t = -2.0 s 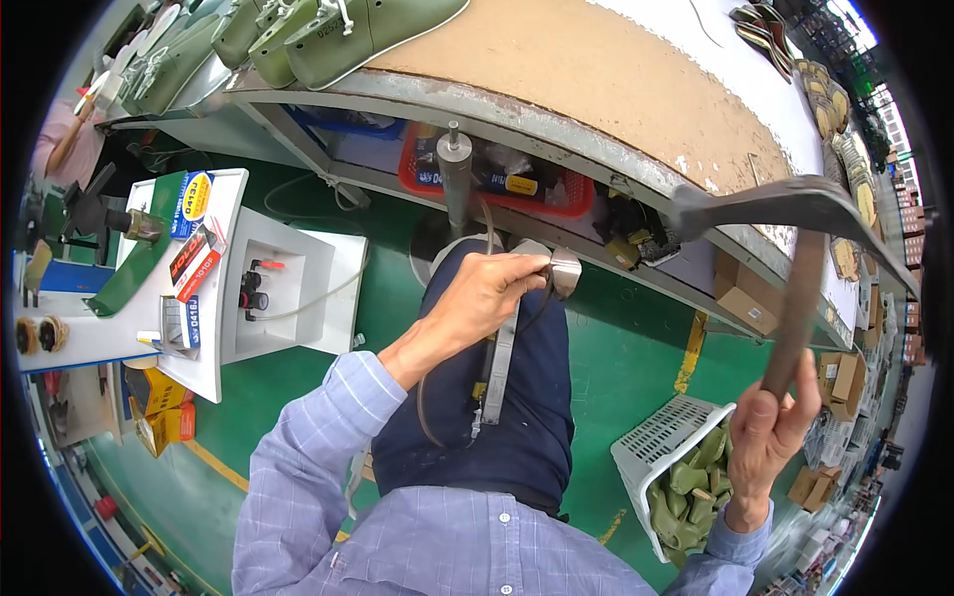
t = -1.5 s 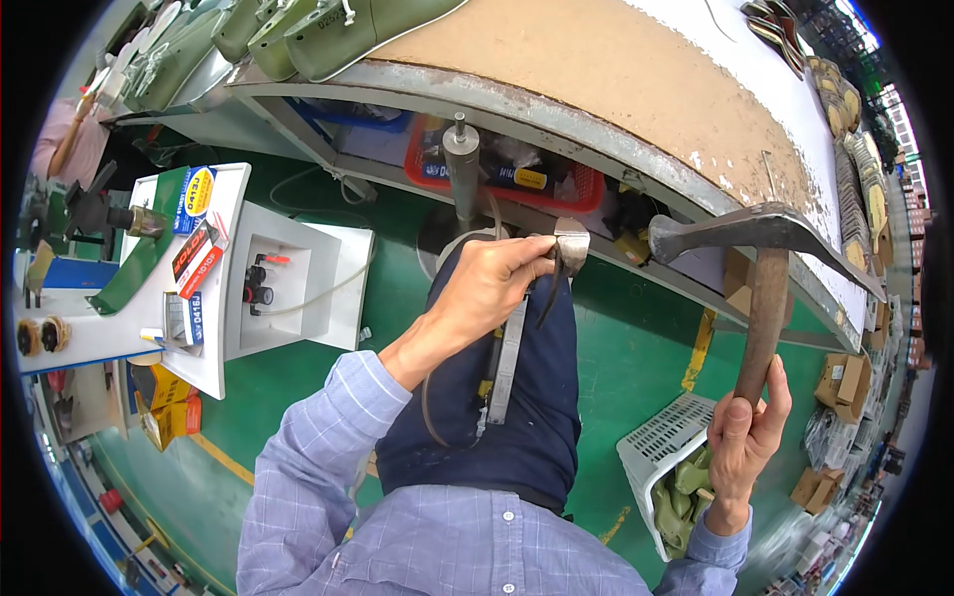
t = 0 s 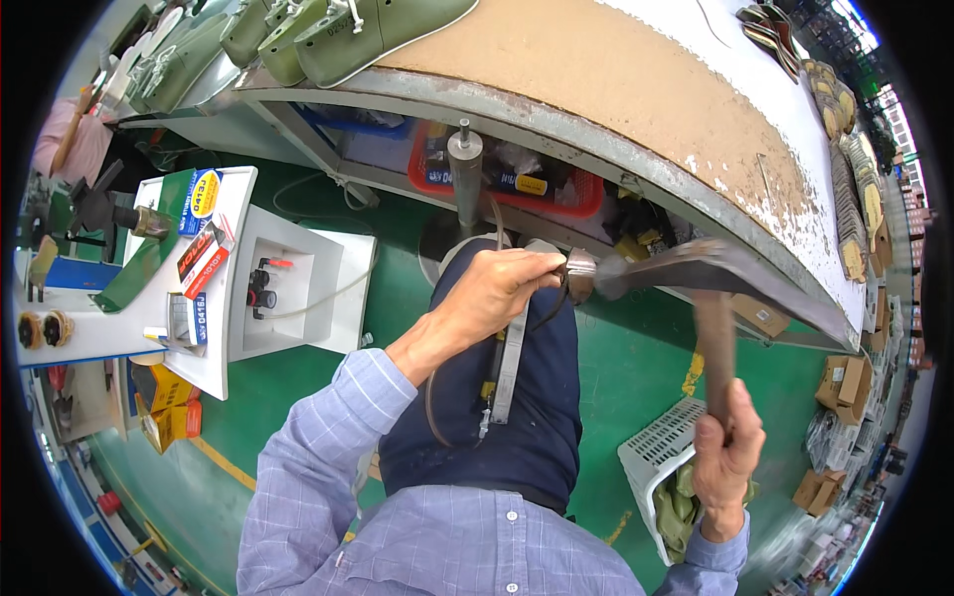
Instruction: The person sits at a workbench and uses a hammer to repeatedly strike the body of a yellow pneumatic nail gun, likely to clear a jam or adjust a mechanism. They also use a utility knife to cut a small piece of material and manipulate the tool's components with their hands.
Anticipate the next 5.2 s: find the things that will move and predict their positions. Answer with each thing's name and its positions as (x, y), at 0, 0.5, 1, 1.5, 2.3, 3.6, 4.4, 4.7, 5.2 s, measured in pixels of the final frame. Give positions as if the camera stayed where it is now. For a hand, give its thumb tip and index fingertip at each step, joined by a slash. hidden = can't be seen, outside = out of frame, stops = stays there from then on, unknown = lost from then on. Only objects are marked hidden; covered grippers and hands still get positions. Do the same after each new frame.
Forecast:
wooden-handled cobbler's hammer: (714, 313) (790, 298) (769, 307) (753, 312) (660, 323) (656, 304) (761, 245) (753, 172) (724, 179)
metal pincers: (568, 277) (564, 262) (562, 269) (565, 278) (544, 278) (551, 265) (536, 259) (486, 243) (557, 31)
left hand: (551, 286)/(562, 260) (549, 272)/(558, 255) (545, 277)/(555, 255) (543, 276)/(552, 264) (529, 278)/(555, 268) (537, 271)/(544, 260) (515, 266)/(537, 256) (523, 235)/(528, 228) (532, 24)/(532, 14)
right hand: (704, 430)/(736, 391) (731, 424)/(772, 380) (722, 428)/(758, 378) (710, 433)/(745, 383) (662, 421)/(689, 386) (658, 409)/(684, 363) (716, 373)/(743, 331) (759, 251)/(773, 217) (523, 364)/(521, 363)

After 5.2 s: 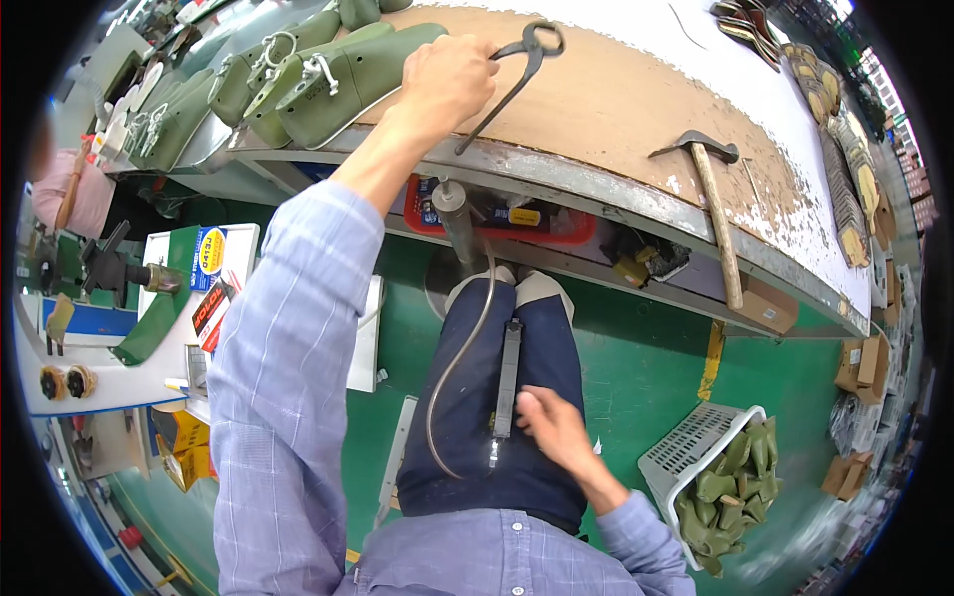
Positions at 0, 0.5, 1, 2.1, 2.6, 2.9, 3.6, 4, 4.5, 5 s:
wooden-handled cobbler's hammer: (710, 191) (710, 191) (710, 191) (710, 191) (710, 191) (710, 191) (710, 191) (710, 191) (710, 191) (705, 171)
metal pincers: (516, 69) (470, 80) stops
yellow pneumatic nail gun: (507, 380) (512, 360) (604, 398) (627, 520) (623, 519) (636, 513) (656, 510) (679, 465) (616, 410) (513, 383)
left hand: (491, 65)/(491, 54) (505, 389)/(470, 349) (567, 404)/(579, 380) (610, 505)/(614, 484) (608, 510)/(618, 486) (613, 508)/(629, 482) (627, 519)/(645, 484) (649, 494)/(660, 459) (580, 437)/(589, 401) (470, 389)/(480, 356)
right hand: (523, 397)/(523, 394) (485, 406)/(499, 400) (626, 425)/(609, 402) (628, 525)/(626, 511) (622, 524)/(621, 511) (631, 523)/(630, 507) (645, 524)/(647, 503) (675, 482)/(671, 462) (611, 432)/(595, 427) (707, 210)/(714, 209)

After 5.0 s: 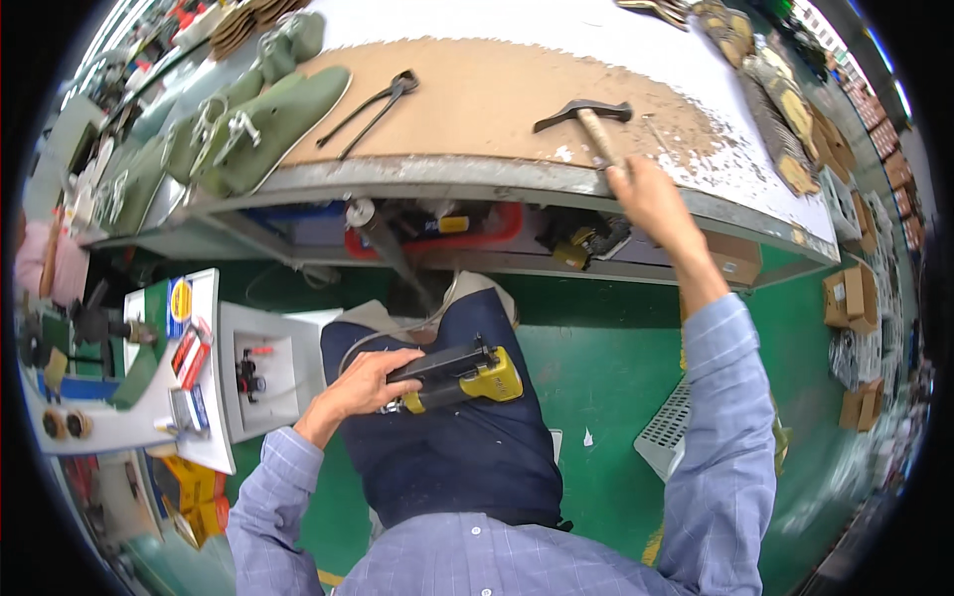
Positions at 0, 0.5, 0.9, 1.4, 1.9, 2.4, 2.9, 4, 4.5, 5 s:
wooden-handled cobbler's hammer: (596, 134) (551, 342) (542, 347) (567, 332) (556, 331) (539, 342) (561, 331) (537, 347) (561, 343) (544, 346)
left hand: (418, 389)/(423, 357) (416, 397)/(421, 370) (417, 398)/(422, 371) (417, 397)/(422, 372) (423, 400)/(415, 372) (424, 406)/(410, 383) stops
right hand: (610, 171)/(622, 170) (558, 378)/(548, 377) (547, 381)/(544, 380) (562, 372)/(553, 376) (558, 367)/(551, 378) (548, 379)/(553, 379) (552, 374)/(563, 375) stops

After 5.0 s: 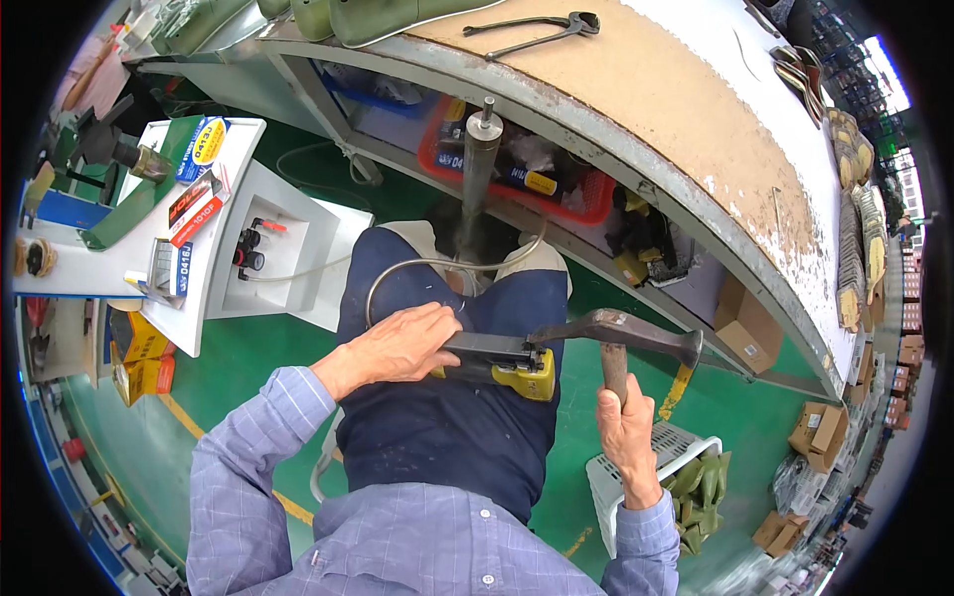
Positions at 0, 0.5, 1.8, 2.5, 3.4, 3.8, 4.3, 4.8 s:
wooden-handled cobbler's hammer: (614, 359) (650, 363) (592, 360) (630, 376) (609, 372) (606, 372) (648, 379) (602, 368)
left hand: (449, 361)/(448, 334) (449, 361)/(446, 333) (451, 366)/(449, 337) (511, 375)/(497, 342) (508, 377)/(484, 345) stops
right hand: (600, 392)/(606, 395) (609, 388)/(614, 391) (587, 392)/(597, 390) (610, 399)/(608, 383) (586, 393)/(595, 373) (585, 394)/(591, 382) (619, 398)/(618, 381) (591, 390)/(595, 375)

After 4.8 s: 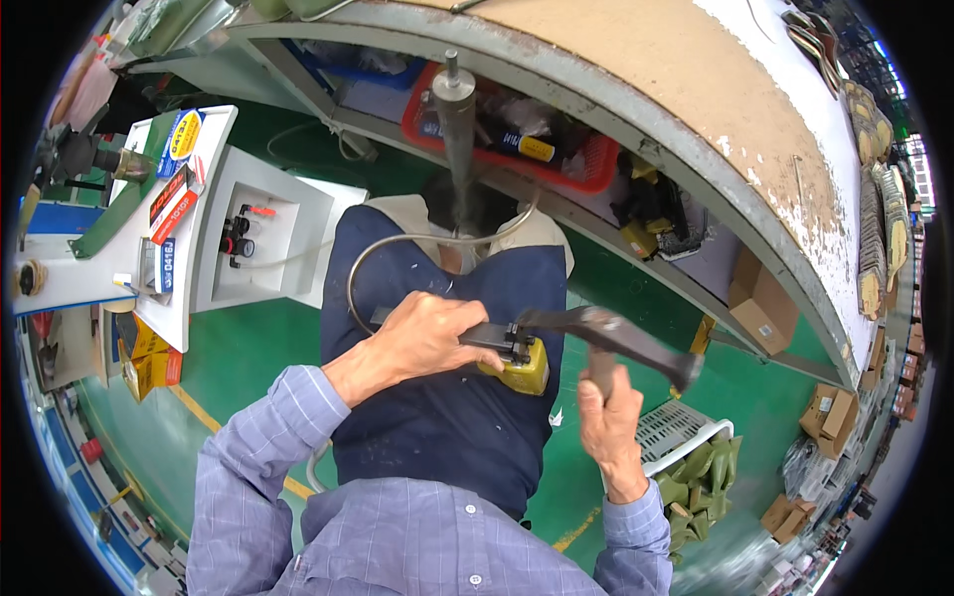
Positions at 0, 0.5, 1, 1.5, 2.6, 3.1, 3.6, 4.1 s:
wooden-handled cobbler's hammer: (602, 356) (606, 361) (658, 365) (592, 365) (615, 366) (682, 339) (769, 184) (759, 197)
yellow pneumatic nail gun: (498, 347) (497, 346) (498, 345) (500, 348) (498, 345) (497, 344) (499, 359) (666, 444)
left hand: (495, 364)/(466, 329) (493, 363)/(467, 329) (496, 366)/(465, 330) (498, 366)/(467, 330) (497, 363)/(464, 327) (497, 364)/(462, 329) (500, 377)/(472, 342) (678, 432)/(643, 419)
right hand: (588, 382)/(594, 362) (596, 387)/(598, 376) (613, 390)/(612, 374) (569, 388)/(581, 370) (602, 387)/(604, 370) (637, 373)/(633, 368) (787, 252)/(798, 240) (661, 481)/(636, 431)

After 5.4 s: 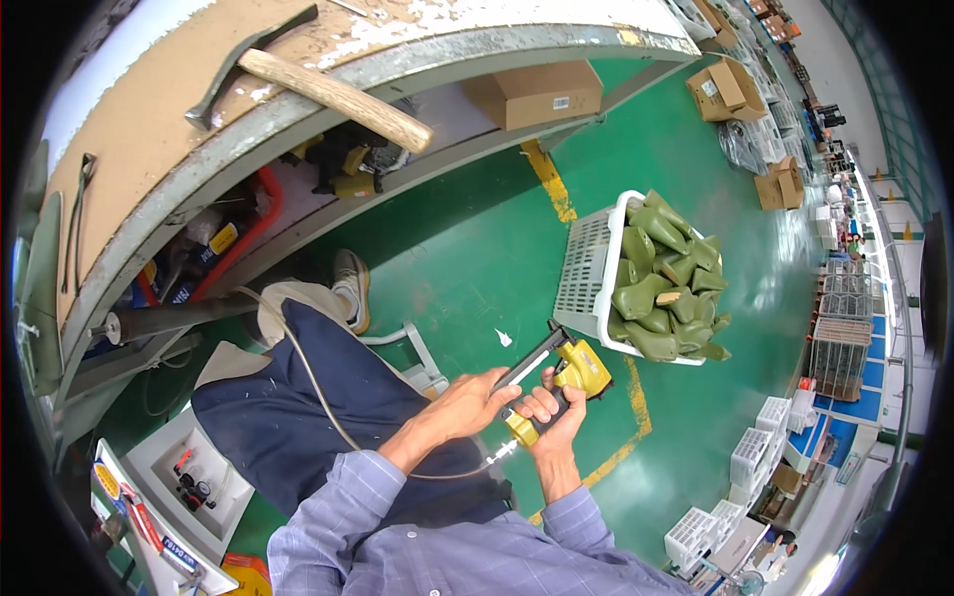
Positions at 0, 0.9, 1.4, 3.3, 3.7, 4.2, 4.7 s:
wooden-handled cobbler's hammer: (306, 83) (304, 69) (328, 382) (319, 377) (315, 373) (320, 380) (322, 360)
yellow pneumatic nail gun: (559, 374) (283, 441) stops
left hand: (516, 391)/(507, 376) (290, 455)/(266, 428) (303, 439)/(280, 415) stops
right hand: (571, 386)/(553, 372) (344, 116)/(350, 89) (297, 410)/(298, 373) (294, 404)/(284, 374) (290, 400)/(288, 371) (295, 407)/(294, 374) (287, 383)/(295, 351)

